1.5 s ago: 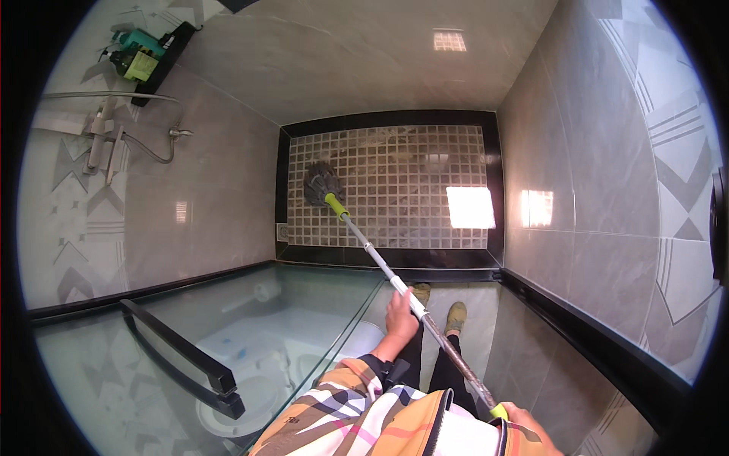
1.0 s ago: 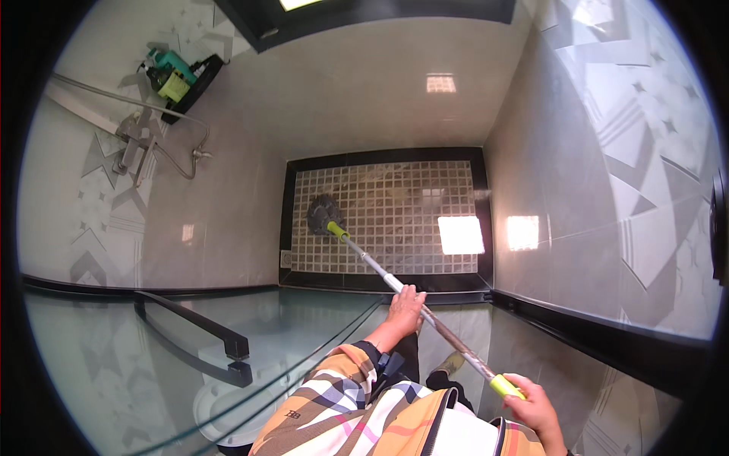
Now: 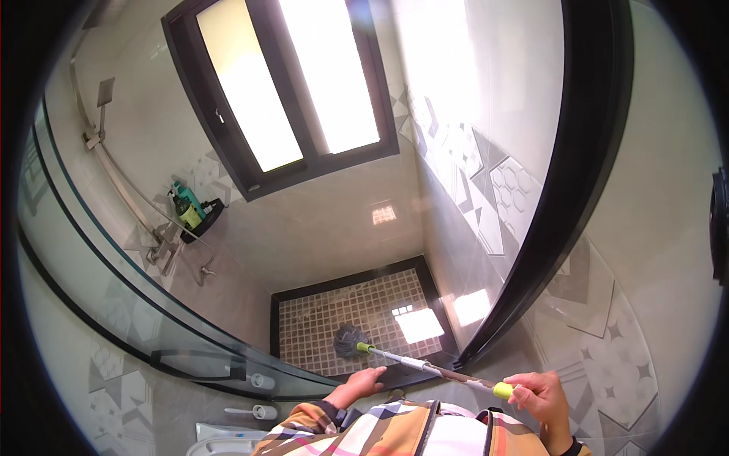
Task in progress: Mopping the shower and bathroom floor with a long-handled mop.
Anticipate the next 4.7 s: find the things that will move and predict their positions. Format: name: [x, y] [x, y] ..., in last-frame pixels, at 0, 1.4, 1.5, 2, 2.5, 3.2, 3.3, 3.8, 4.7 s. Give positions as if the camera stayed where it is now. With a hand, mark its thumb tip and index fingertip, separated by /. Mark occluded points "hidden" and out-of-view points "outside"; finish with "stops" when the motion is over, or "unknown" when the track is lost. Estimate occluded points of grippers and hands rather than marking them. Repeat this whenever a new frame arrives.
long-handled mop with gray head and lime-green grip: [415, 364] [408, 381] [409, 381] [414, 378] stops
left hand: [381, 387]/[386, 370] [378, 401]/[381, 404] stops
right hand: [517, 389]/[510, 383] [510, 419]/[505, 414] stops

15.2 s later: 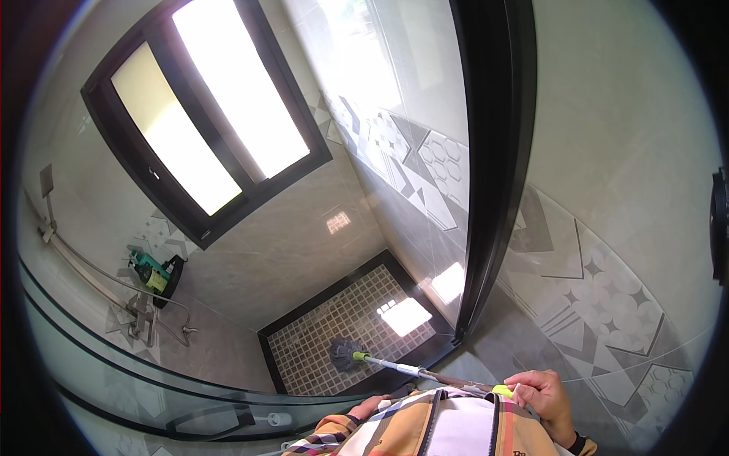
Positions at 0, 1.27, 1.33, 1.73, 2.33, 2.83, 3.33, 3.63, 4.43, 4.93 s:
long-handled mop with gray head and lime-green grip: [409, 369] hidden hidden [409, 370] [409, 369] [407, 368] [407, 370] [398, 364] [344, 346] [298, 325]
left hand: [389, 399]/[394, 401] [390, 397]/[394, 402] [390, 397]/[395, 402] [389, 396]/[393, 402] [390, 399]/[396, 399] [393, 401]/[397, 399] [406, 403]/[409, 399] [435, 383]/[446, 353] [388, 359]/[389, 357] [321, 338]/[316, 330]

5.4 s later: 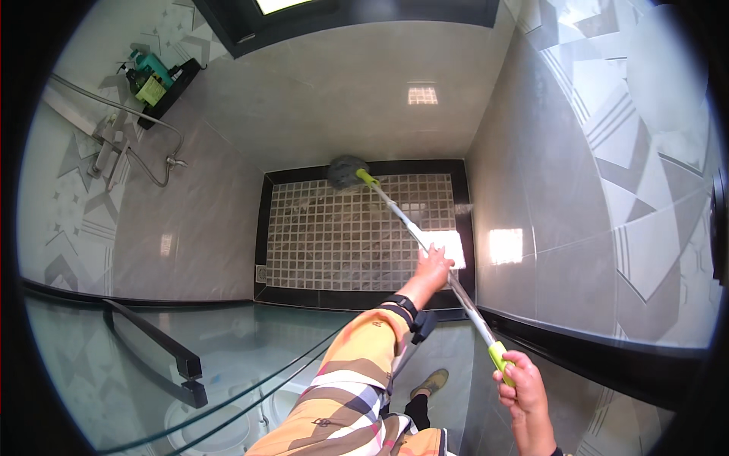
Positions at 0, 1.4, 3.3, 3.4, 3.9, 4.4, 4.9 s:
long-handled mop with gray head and lime-green grip: [421, 241] [320, 230] [346, 272] [337, 265] [399, 260] [510, 344] [506, 439]
left hand: [445, 273]/[451, 265] [349, 259]/[344, 255] [386, 308]/[381, 306] [369, 296]/[366, 295] [420, 293]/[428, 284] [502, 374]/[510, 373] outside
right hand: [507, 369]/[505, 358] [410, 347]/[400, 309] [455, 405]/[462, 377] [437, 390]/[442, 362] [500, 390]/[507, 362] outside unknown

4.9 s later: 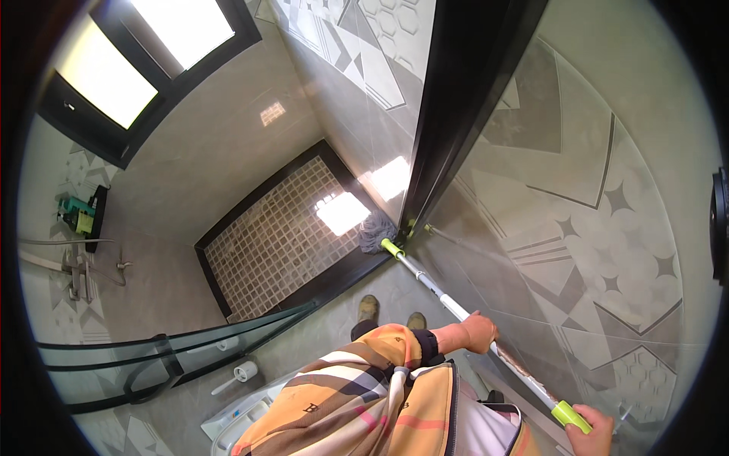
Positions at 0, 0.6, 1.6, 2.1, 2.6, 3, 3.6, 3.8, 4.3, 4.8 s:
long-handled mop with gray head and lime-green grip: [456, 309] [383, 279] [411, 329] [453, 301] [369, 301] [396, 336] [507, 370] [495, 367] [410, 349] [300, 372]
left hand: [481, 344]/[489, 341] [439, 314]/[440, 308] [443, 356]/[444, 348] [477, 317]/[479, 309] [421, 325]/[410, 318] [424, 359]/[422, 353] [514, 401]/[514, 390] [503, 396]/[505, 381] [464, 358]/[453, 349] [353, 361]/[343, 358]
right hand: [574, 425]/[581, 402] [590, 369]/[597, 344] [618, 394]/[617, 393] [642, 431]/[623, 436] [661, 277]/[651, 265] [609, 384]/[610, 375] unknown

